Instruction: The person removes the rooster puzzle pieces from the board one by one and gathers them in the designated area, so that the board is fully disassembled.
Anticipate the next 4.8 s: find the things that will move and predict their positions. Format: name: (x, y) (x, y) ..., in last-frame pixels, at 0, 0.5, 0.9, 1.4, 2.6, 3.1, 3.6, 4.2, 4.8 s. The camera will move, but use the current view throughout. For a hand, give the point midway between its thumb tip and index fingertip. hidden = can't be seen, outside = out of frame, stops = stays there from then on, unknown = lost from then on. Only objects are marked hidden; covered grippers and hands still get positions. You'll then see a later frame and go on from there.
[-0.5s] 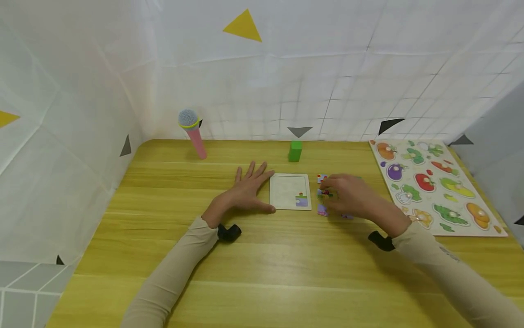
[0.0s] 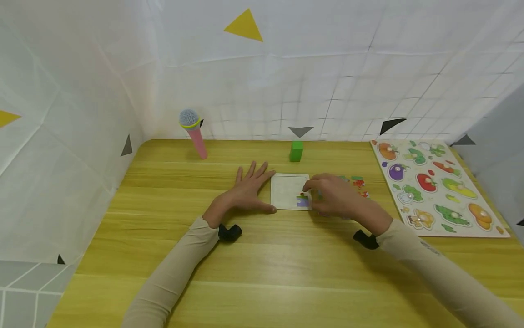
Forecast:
purple and green corner puzzle piece: (302, 201) (302, 200) (303, 201) (303, 200) (306, 199) (321, 199) (335, 204) (350, 207) (371, 210)
right hand: (313, 199) (304, 201) (303, 202) (304, 203) (305, 201) (320, 202) (335, 204) (349, 207) (370, 210)

